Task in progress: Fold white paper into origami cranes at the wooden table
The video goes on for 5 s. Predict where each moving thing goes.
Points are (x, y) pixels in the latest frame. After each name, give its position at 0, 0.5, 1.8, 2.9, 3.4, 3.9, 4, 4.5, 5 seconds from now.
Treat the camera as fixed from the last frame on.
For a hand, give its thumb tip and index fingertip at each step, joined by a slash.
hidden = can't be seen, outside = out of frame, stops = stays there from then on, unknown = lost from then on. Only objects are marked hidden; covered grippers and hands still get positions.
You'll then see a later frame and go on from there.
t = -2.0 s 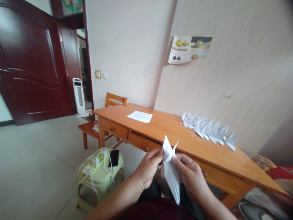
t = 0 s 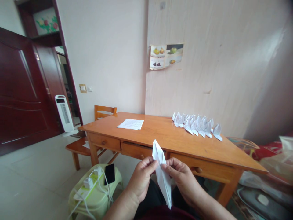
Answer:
white folded paper crane: (162, 171) (162, 172) (163, 176) (160, 175) (165, 169) (164, 169) (164, 169) (165, 168) (162, 165)
left hand: (159, 161)/(160, 162) (157, 161)/(158, 164) (160, 165)/(161, 164) (144, 147)/(150, 155) (162, 165)/(160, 170) (161, 164)/(159, 168) (160, 164)/(158, 167) (160, 163)/(159, 167) (159, 160)/(156, 164)
right hand: (164, 164)/(168, 170) (165, 165)/(168, 171) (159, 172)/(161, 178) (159, 174)/(159, 179) (164, 165)/(162, 169) (164, 164)/(162, 170) (165, 162)/(162, 170) (167, 161)/(165, 168) (165, 161)/(165, 167)

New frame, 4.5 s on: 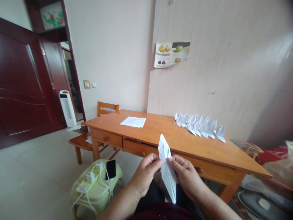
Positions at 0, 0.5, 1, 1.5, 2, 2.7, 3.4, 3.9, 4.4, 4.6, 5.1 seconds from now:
white folded paper crane: (167, 166) (164, 163) (159, 152) (160, 165) (161, 171) (161, 160) (162, 158) (163, 157) (163, 158) (162, 158) (162, 155)
left hand: (163, 161)/(161, 165) (162, 158)/(158, 162) (165, 160)/(165, 158) (157, 157)/(159, 160) (159, 162)/(160, 165) (164, 165)/(165, 167) (163, 168)/(166, 167) (166, 171)/(168, 165) (166, 170)/(167, 167) (165, 170)/(167, 166) (166, 167)/(167, 164)
right hand: (169, 159)/(167, 166) (167, 159)/(167, 165) (163, 164)/(162, 167) (172, 163)/(165, 154) (169, 172)/(158, 163) (165, 170)/(164, 173) (164, 164)/(167, 170) (166, 163)/(168, 171) (166, 161)/(171, 169) (168, 159)/(170, 165) (167, 161)/(168, 171)

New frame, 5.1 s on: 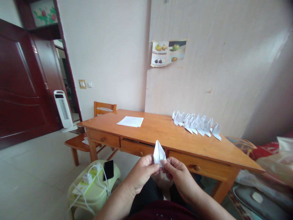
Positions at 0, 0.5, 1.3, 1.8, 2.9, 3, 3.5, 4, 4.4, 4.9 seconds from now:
white folded paper crane: (159, 154) (162, 153) (166, 154) (165, 154) (163, 155) (162, 155) (161, 158) (163, 157) (161, 160) (161, 162)
left hand: (163, 166)/(164, 163) (163, 167)/(166, 159) (159, 159)/(160, 164) (158, 158)/(156, 161) (156, 155)/(156, 157) (155, 154)/(156, 156) (157, 158)/(161, 161) (160, 160)/(165, 158) (159, 160)/(164, 162) (156, 157)/(158, 161)
right hand: (164, 160)/(165, 169) (167, 158)/(168, 167) (163, 163)/(164, 169) (164, 162)/(162, 171) (168, 160)/(170, 162) (177, 157)/(178, 156) (163, 163)/(163, 164) (164, 162)/(163, 164) (164, 162)/(163, 165) (167, 161)/(166, 163)

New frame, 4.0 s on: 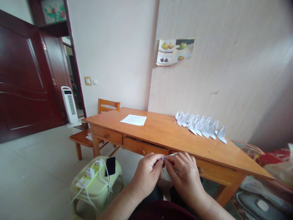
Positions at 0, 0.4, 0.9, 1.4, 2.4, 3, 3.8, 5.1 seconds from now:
white folded paper crane: (167, 157) (164, 160) (164, 162) (168, 169) (160, 151) (164, 151) (170, 153) (166, 150)
left hand: (163, 160)/(168, 158) (163, 159)/(167, 162) (159, 156)/(161, 160) (162, 158)/(162, 164) (154, 149)/(154, 153) (162, 158)/(161, 158) (169, 163)/(172, 166) (167, 160)/(169, 164)
right hand: (167, 162)/(166, 164) (167, 162)/(166, 164) (170, 160)/(169, 163) (168, 156)/(170, 166) (176, 152)/(169, 158) (167, 154)/(163, 161) (164, 160)/(160, 161) (167, 160)/(166, 170)

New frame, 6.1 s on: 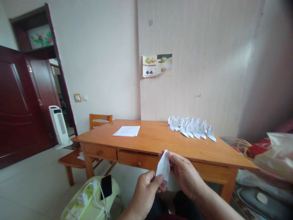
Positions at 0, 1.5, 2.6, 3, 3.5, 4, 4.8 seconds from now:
white folded paper crane: (163, 167) (158, 166) (163, 144) (164, 136) (164, 135) (163, 135) (162, 139)
left hand: (163, 173)/(165, 181) (159, 172)/(158, 175) (162, 145)/(159, 149) (163, 139)/(162, 139) (163, 138)/(159, 134) (160, 131)/(162, 137) (164, 139)/(161, 132)

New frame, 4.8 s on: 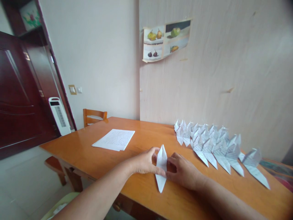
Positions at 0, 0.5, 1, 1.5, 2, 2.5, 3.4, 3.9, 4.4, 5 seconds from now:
left hand: (165, 173)/(161, 150) (153, 135)/(158, 141) (158, 143)/(160, 145) (160, 158)/(163, 152) (155, 150)/(159, 148) (158, 142)/(159, 147) (157, 140)/(148, 145) stops
right hand: (165, 174)/(168, 171) (167, 165)/(166, 162) (170, 162)/(168, 157) (165, 181)/(166, 152) (167, 169)/(168, 152) (173, 162)/(170, 159) (173, 162)/(169, 160) (172, 162)/(169, 162) (172, 162)/(168, 162) (173, 163)/(169, 164)

